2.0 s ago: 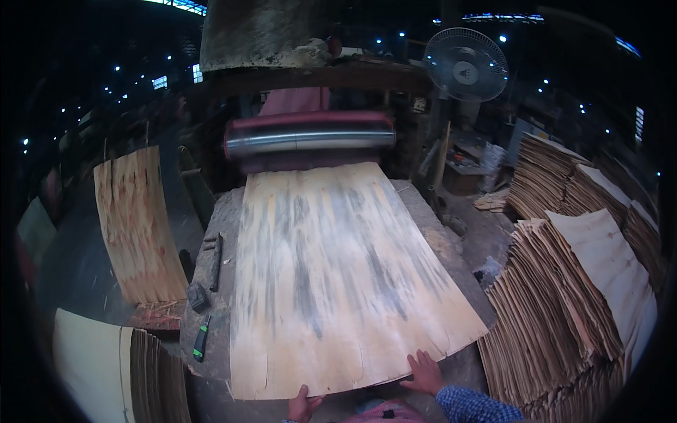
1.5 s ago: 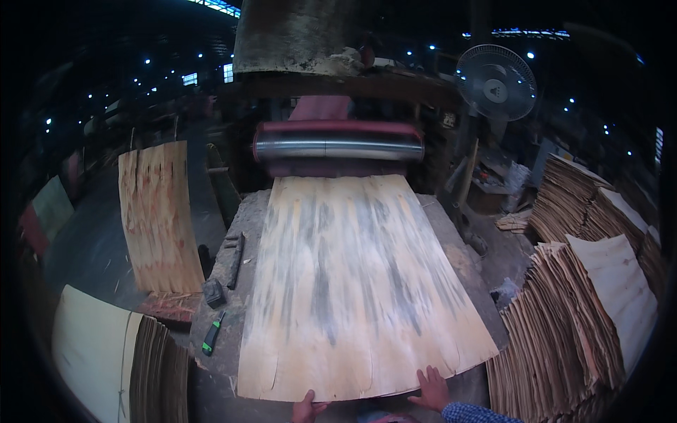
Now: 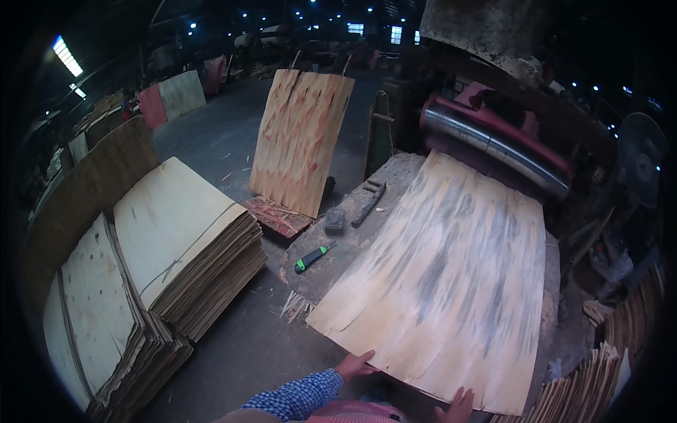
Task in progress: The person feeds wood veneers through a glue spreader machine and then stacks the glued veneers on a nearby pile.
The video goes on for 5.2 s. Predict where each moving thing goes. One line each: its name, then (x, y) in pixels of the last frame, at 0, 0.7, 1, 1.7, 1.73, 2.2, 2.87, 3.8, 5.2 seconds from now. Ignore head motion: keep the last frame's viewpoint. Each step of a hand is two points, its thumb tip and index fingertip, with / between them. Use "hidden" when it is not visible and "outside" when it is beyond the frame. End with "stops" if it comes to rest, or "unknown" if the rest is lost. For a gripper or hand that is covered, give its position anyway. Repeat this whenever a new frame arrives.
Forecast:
left hand: (373, 352)/(374, 357) (357, 340)/(360, 345) (358, 326)/(359, 333) (376, 342)/(376, 349) (375, 342)/(375, 349) (354, 338)/(356, 346) (353, 355)/(355, 359) (342, 360)/(343, 367) (350, 361)/(354, 365)
right hand: (437, 410)/(464, 390) (425, 405)/(456, 383) (427, 396)/(450, 381) outside outside outside (461, 401)/(469, 396) (505, 345)/(516, 337) (497, 348)/(510, 340)

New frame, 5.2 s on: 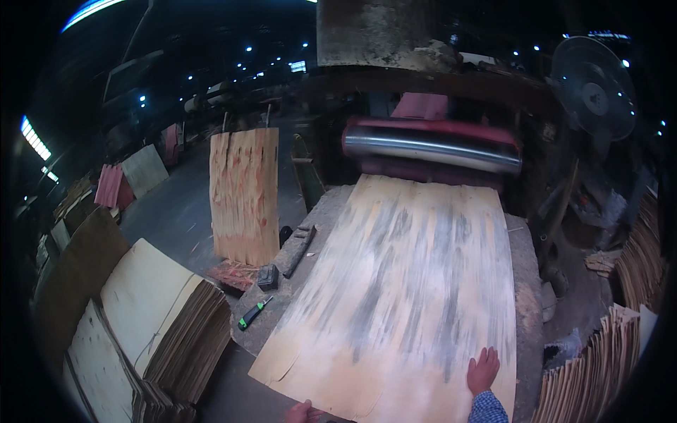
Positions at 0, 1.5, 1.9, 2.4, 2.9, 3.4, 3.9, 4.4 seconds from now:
pale veneer sheet with dense gray streaks: (413, 280) (413, 280) (413, 280) (390, 294) (414, 252) (418, 219) (424, 197) (424, 197)
left hand: (311, 402)/(317, 405) (322, 395)/(329, 397) (316, 395)/(324, 396) (303, 400)/(317, 400) (266, 362)/(270, 361) (255, 368)/(256, 365) (259, 363)/(258, 361) (260, 353)/(264, 348)
right hand: (472, 363)/(485, 351) (388, 420)/(405, 403) (384, 418)/(404, 402) outside (408, 370)/(411, 347) (412, 325)/(418, 309) (379, 413)/(388, 397) (369, 417)/(384, 403)

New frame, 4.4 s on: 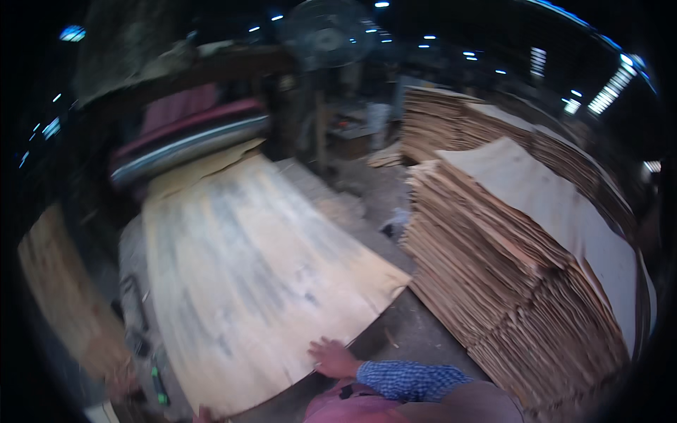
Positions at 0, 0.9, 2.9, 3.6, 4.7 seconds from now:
pale veneer sheet with gray streaks: (249, 270) (216, 239) hidden hidden hidden
gray-streaked veneer sheet with notched edge: hidden (295, 356) (223, 251) (207, 221) (195, 160)
knotty veneer sheet with long split: hidden hidden (299, 368) (299, 368) (224, 258)
left hand: (200, 407)/(198, 402) (181, 403)/(182, 398) (201, 403)/(204, 400) (195, 412)/(196, 410) (252, 405)/(253, 395)
right hand: (316, 367)/(309, 350) (300, 317)/(282, 297) (318, 337)/(298, 320) (287, 304)/(279, 290) (345, 348)/(324, 331)

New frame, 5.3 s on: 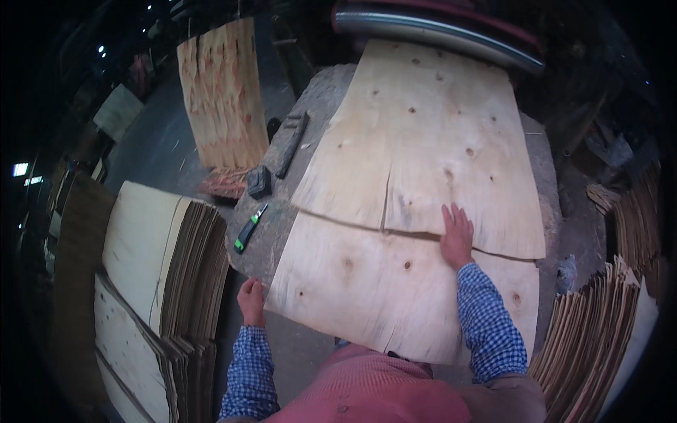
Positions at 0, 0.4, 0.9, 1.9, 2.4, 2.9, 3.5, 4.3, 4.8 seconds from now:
knotty veneer sheet with long split: (428, 143) (419, 121) (444, 75) hidden hidden hidden hidden hidden hidden
pale veneer sheet with knots: (397, 291) (397, 291) (411, 212) (433, 152) (426, 140) (446, 69) (446, 69) hidden hidden
veneer sheet with reddish-brown streaks: hidden hidden hidden (391, 307) (391, 307) (413, 217) (419, 217) (463, 135) (441, 91)
left hand: (260, 284)/(261, 279) (274, 292)/(275, 293) (291, 308)/(299, 301) (294, 319)/(302, 320) (308, 322)/(310, 324) (317, 313)/(319, 299) (302, 333)/(310, 334) (300, 398)/(306, 396) (275, 373)/(276, 376)
right hand: (447, 236)/(447, 210) (438, 262)/(446, 243) (404, 357)/(419, 335) (439, 280)/(441, 254) (436, 243)/(441, 225) (413, 362)/(428, 338) (410, 376)/(416, 351) (473, 216)/(473, 207) (438, 274)/(454, 253)

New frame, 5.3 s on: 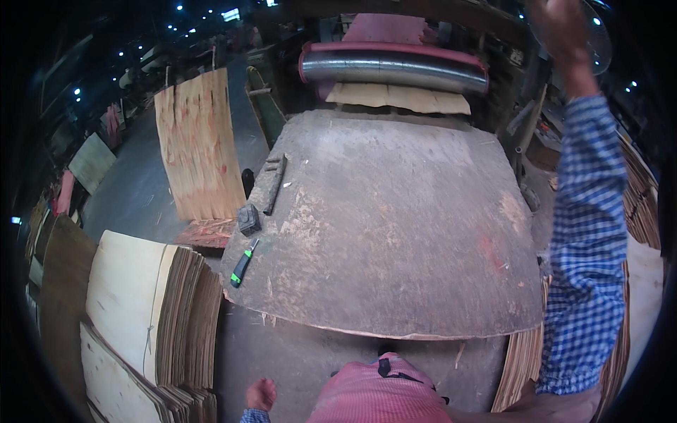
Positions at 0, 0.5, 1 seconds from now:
left hand: (258, 385)/(262, 385) (295, 417)/outside (296, 322)/(300, 332)
right hand: outside (379, 292)/(387, 267) (390, 314)/(397, 298)

